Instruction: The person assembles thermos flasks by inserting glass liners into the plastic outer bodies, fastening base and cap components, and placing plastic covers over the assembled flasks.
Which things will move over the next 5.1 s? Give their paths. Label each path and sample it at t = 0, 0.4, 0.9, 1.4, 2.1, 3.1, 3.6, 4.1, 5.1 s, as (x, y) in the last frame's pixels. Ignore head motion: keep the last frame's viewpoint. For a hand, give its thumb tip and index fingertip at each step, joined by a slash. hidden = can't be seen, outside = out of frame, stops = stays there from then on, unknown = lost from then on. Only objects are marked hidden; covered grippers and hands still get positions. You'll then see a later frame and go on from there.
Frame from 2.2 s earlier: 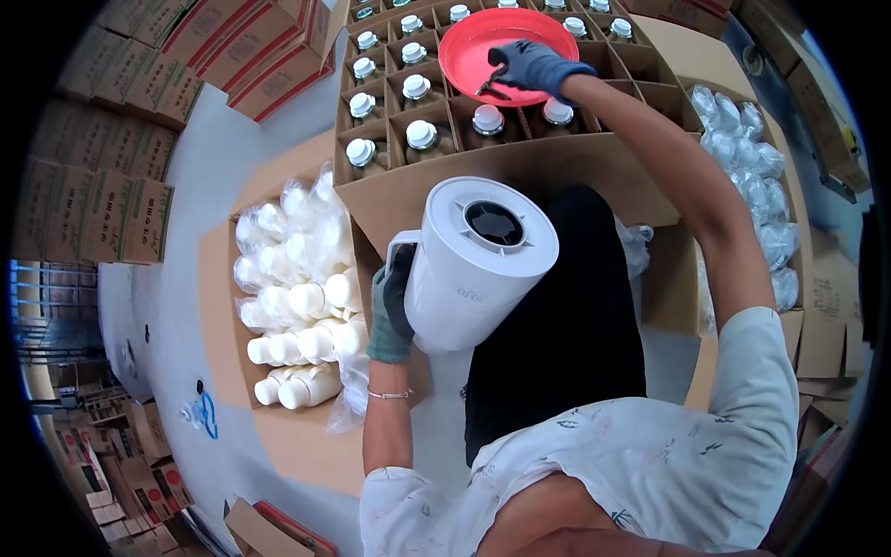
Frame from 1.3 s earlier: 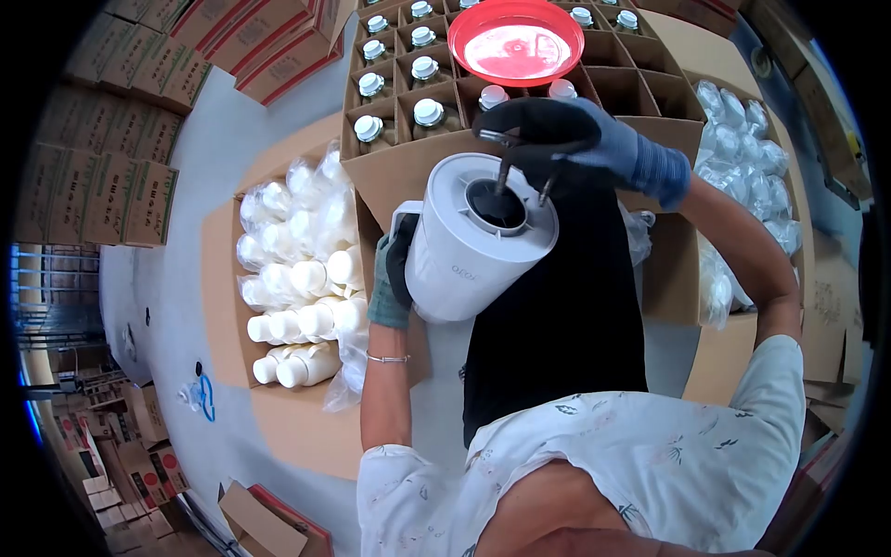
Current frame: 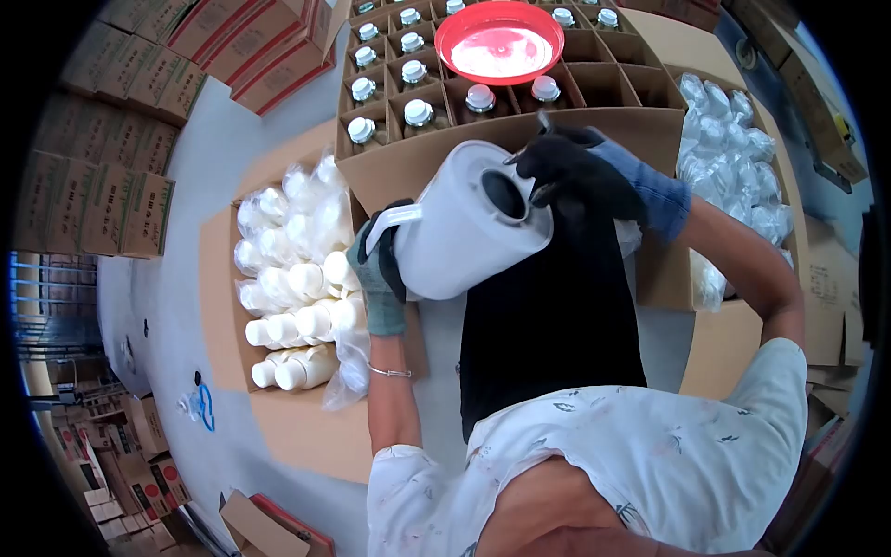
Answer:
grey thermos flask: (466, 226) (457, 230) (463, 234) (483, 260) (550, 319) (550, 319) (550, 319) (550, 319) (499, 342)
small metal wrench: (533, 150) (531, 104) (527, 61) (524, 32) stops
clear plastic bag: hidden hidden hidden hidden (774, 272) (750, 150) (504, 39) (503, 148) (484, 329)
left hand: (383, 225)/(393, 210) (391, 219)/(404, 219) (385, 227)/(394, 219) (462, 231)/(467, 213) (467, 300)/(463, 269) (491, 175)/(497, 140) (523, 139)/(491, 84) (407, 179)/(426, 156) (433, 374)/(431, 362)
right hand: (539, 152)/(521, 165) (536, 207)/(492, 201) (525, 216)/(499, 186) (524, 34)/(531, 42) (762, 284)/(777, 283) (779, 124)/(759, 99) outside (578, 134)/(577, 87) (598, 396)/(592, 363)

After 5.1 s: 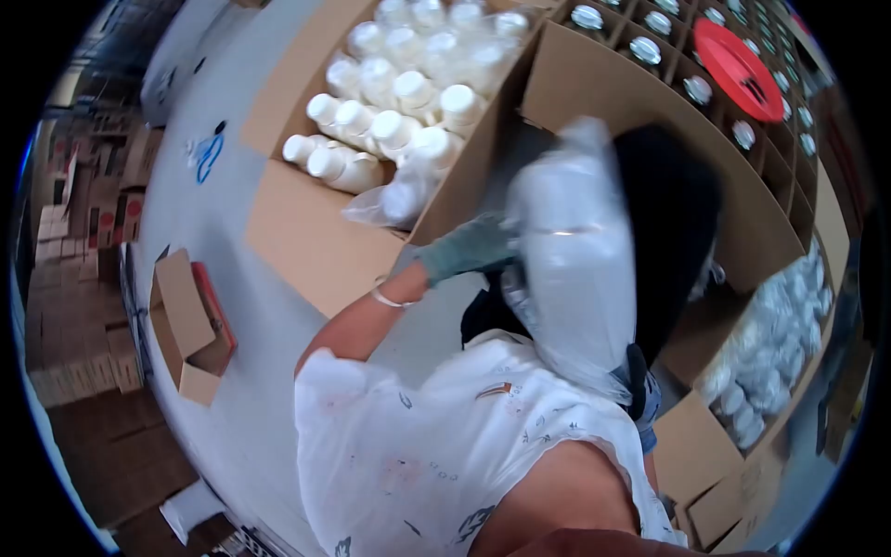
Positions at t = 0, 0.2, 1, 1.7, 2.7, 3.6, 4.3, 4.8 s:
grey thermos flask: (574, 272) (453, 227) (363, 171) stops
clear plastic bag: (571, 251) (450, 225) (359, 174) stops
white thermos body: (355, 171) (351, 168) (333, 155) (326, 123) (655, 276) (641, 290) (636, 273) (636, 273)
white thermos base: hidden hidden hidden hidden (666, 229) (653, 266) (663, 240) (670, 219)
white thermos cap: (326, 163) (326, 163) hidden hidden (626, 324) hidden (630, 316) (630, 316)
left hand: (508, 251)/(514, 239) (396, 241)/(405, 233) (322, 133)/(322, 136) (302, 100)/(293, 101) (681, 189)/(689, 178) (661, 186)/(660, 183) (631, 161)/(637, 157) (719, 230)/(731, 174)
right hand: (614, 385)/(629, 353) (548, 317)/(537, 267) (588, 196)/(576, 166) (575, 194)/(565, 164) (718, 287)/(721, 262) (735, 289)/(736, 268) (741, 285)/(745, 258) (747, 235)/(755, 206)

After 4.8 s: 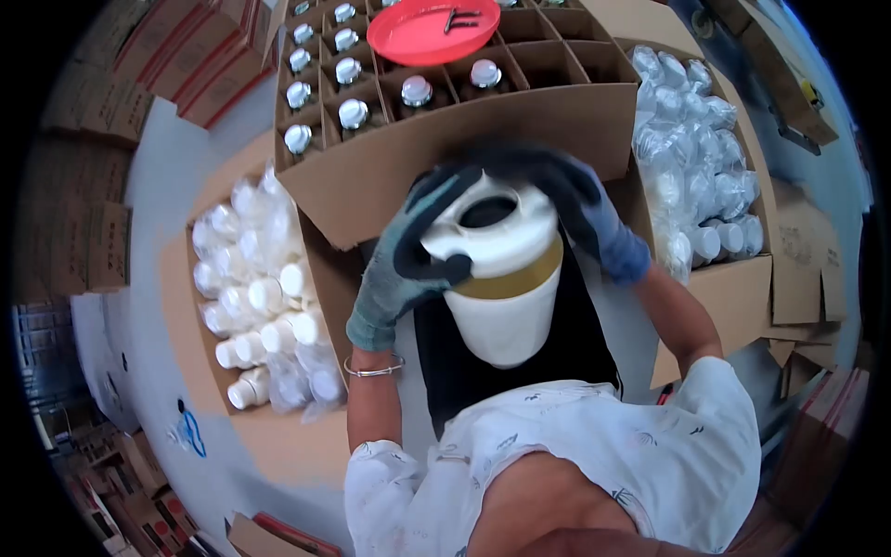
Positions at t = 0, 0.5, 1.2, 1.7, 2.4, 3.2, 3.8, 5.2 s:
white thermos body: (507, 306) (507, 306) (507, 306) (507, 306) (459, 342) (407, 349) (383, 314) (433, 245)
white thermos base: (490, 223) (468, 136) (562, 37) stops
silvery glass liner: (484, 78) (484, 78) (483, 79) (466, 39) (372, 315) (420, 318) (427, 265) hidden
white thermos cap: (505, 359) (505, 359) (505, 359) (505, 359) (563, 356) (521, 372) (521, 372) (518, 290)
left hand: (470, 266)/(455, 180) (477, 169)/(469, 112) (468, 201)/(472, 195) (387, 112)/(419, 99) (366, 327)/(361, 297) (386, 363)/(369, 334) (401, 341)/(379, 321) (380, 250)/(394, 207)
right hand: (532, 194)/(518, 156) (490, 126)/(476, 75) (464, 56)/(473, 47) (466, 18)/outside (557, 388)/(559, 326) (438, 391)/(370, 309) (420, 354)/(395, 240) (547, 268)/(542, 268)

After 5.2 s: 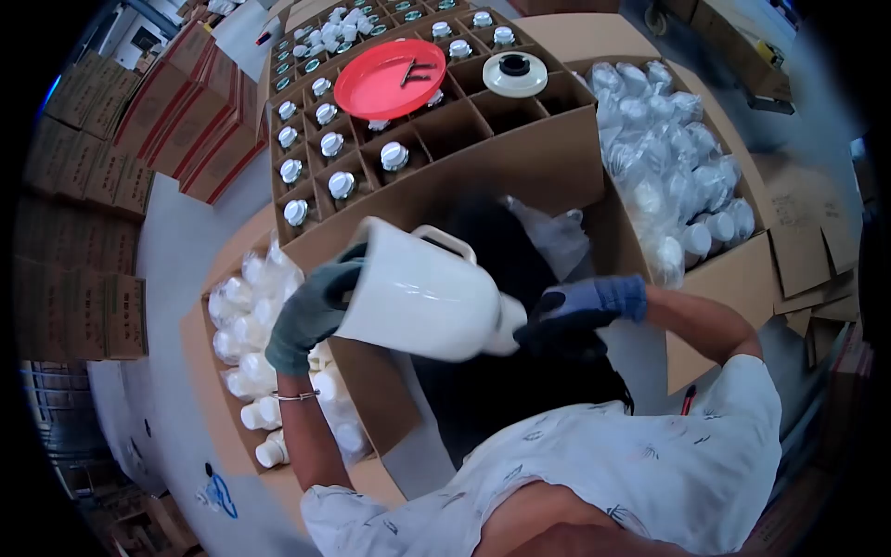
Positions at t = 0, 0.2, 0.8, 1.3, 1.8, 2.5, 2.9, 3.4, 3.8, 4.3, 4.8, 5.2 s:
white thermos body: (422, 295) (473, 309) (489, 329) (489, 329) (489, 329) (507, 354) (543, 368) (527, 371) (537, 374) (524, 328) (504, 297) (465, 292)
white thermos base: (515, 74) (514, 65) (405, 138) (408, 202) (407, 265) (492, 320) (610, 384) (586, 379) (594, 375) (602, 325) (587, 287) (530, 265)
white thermos cap: (507, 324) (512, 369) (524, 392) (524, 392) (524, 392) (523, 396) (499, 398) (479, 398) (485, 408) hidden hidden hidden
left hand: (373, 306)/(381, 267) (446, 290)/(465, 255) (371, 157)/(417, 132) (373, 223)/(393, 184) (388, 283)/(389, 260) (492, 350)/(496, 298) (487, 331)/(483, 315) (485, 347)/(496, 335) (488, 353)/(503, 346) (469, 350)/(478, 317) (431, 305)/(443, 277) (382, 298)/(389, 268)
right hand: (526, 300)/(525, 301) (511, 125)/(509, 110) (439, 149)/(418, 105) (455, 226)/(431, 161) (513, 275)/(502, 259) (460, 310)/(428, 288) (581, 387)/(554, 332) (559, 410)/(531, 344) (596, 388)/(554, 336) (632, 252)/(580, 208) (582, 263)/(556, 199) (510, 242)/(480, 202)

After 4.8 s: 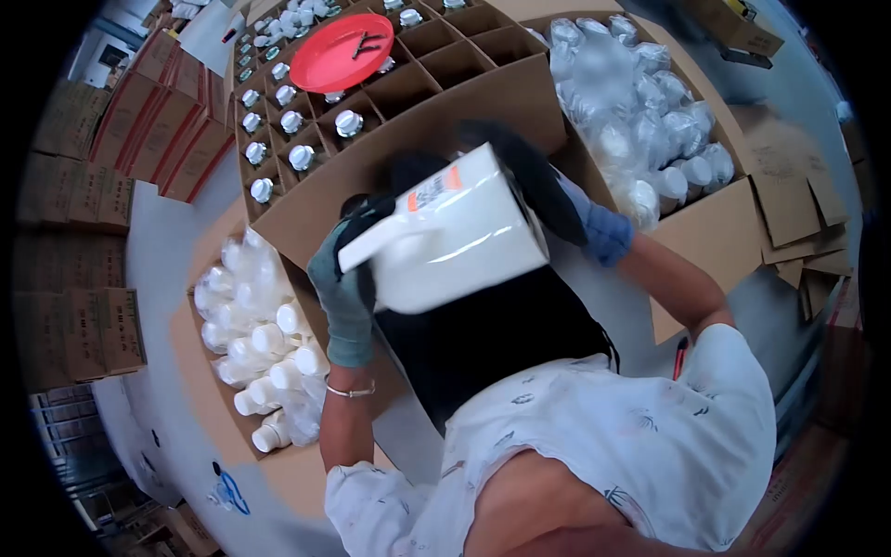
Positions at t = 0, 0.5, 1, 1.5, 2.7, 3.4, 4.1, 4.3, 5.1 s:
white thermos body: (448, 234) (410, 233) (458, 307) (470, 308) (472, 307) (476, 324) (451, 204) (640, 125) (669, 184)
white thermos base: (521, 205) (462, 191) (517, 338) (512, 343) hidden hidden hidden hidden hidden
white thermos cap: hidden hidden (391, 222) (433, 227) (443, 234) (427, 250) (347, 157) (569, 101) (672, 181)
clear plastic bag: hidden hidden hidden (670, 159) (386, 171) (454, 308) (457, 206) (636, 133) (668, 189)
grey thermos body: hidden hidden hidden hidden hidden (668, 186) (662, 179) (730, 159) (414, 155)
grey thermos cap: hidden hidden hidden hidden hidden (683, 182) (679, 169) (774, 160) (532, 200)
left hand: (368, 243)/(379, 216) (325, 244)/(333, 217) (446, 294)/(443, 234) (444, 262)/(437, 236) (349, 214)/(342, 194) (395, 367)/(402, 349) (415, 253)/(430, 250) (615, 155)/(627, 158) (320, 152)/(342, 121)
right hand: (509, 178)/(480, 124) (432, 167)/(407, 138) (577, 171)/(574, 155) (645, 158)/(660, 152) (445, 137)/(424, 101) (579, 349)/(567, 333) (657, 202)/(660, 198) (737, 196)/(740, 180) (567, 224)/(526, 190)

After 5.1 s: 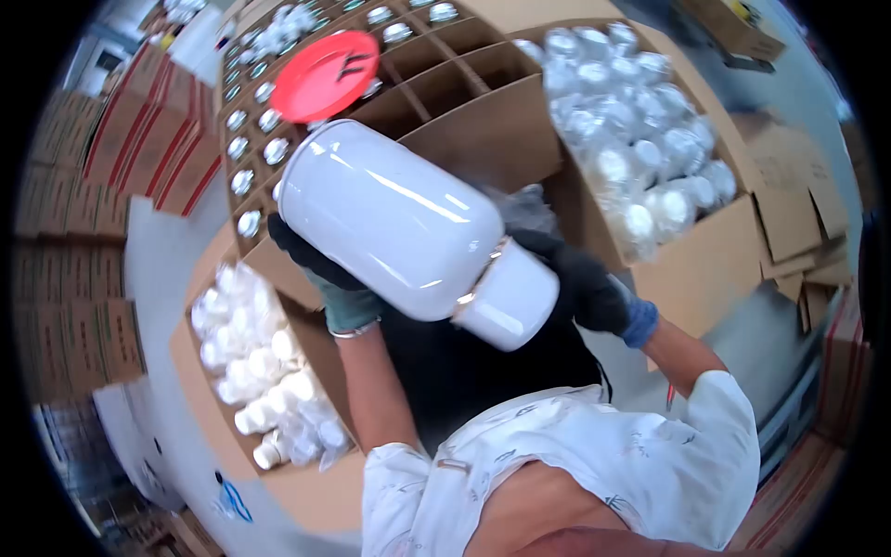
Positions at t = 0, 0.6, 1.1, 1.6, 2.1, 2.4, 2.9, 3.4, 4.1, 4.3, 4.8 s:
grey thermos body: (390, 220) (371, 305) (418, 341) (453, 339) (439, 351) (445, 344) (449, 345) (447, 329) stops
grey thermos cap: (508, 295) (356, 65) hidden hidden hidden (322, 57) stops
grey thermos base: (309, 156) (326, 264) (382, 290) (441, 296) (396, 310) (390, 298) (387, 302) (298, 197) (399, 103) stops
silvery glass liner: (333, 158) (333, 158) (333, 158) (333, 158) (333, 158) (333, 158) (333, 158) (333, 158) (327, 167) (290, 158) (363, 265)
left hand: (294, 214)/(317, 174) (308, 299)/(323, 266) (355, 291)/(375, 273) (324, 333)/(347, 316) (366, 325)/(374, 298) (348, 338)/(360, 314) (393, 340)/(357, 270) (298, 247)/(322, 201) (326, 245)/(313, 217) (266, 224)/(281, 200) (326, 264)/(310, 210)
right hand: (551, 294)/(512, 247) (348, 89)/(341, 40) (437, 347)/(391, 320) (455, 282)/(435, 264) (468, 227)/(452, 194) (429, 306)/(407, 293) (413, 277)/(388, 252) (338, 229)/(309, 177) (332, 171)/(315, 154) (290, 158)/(272, 136) (478, 290)/(460, 228)

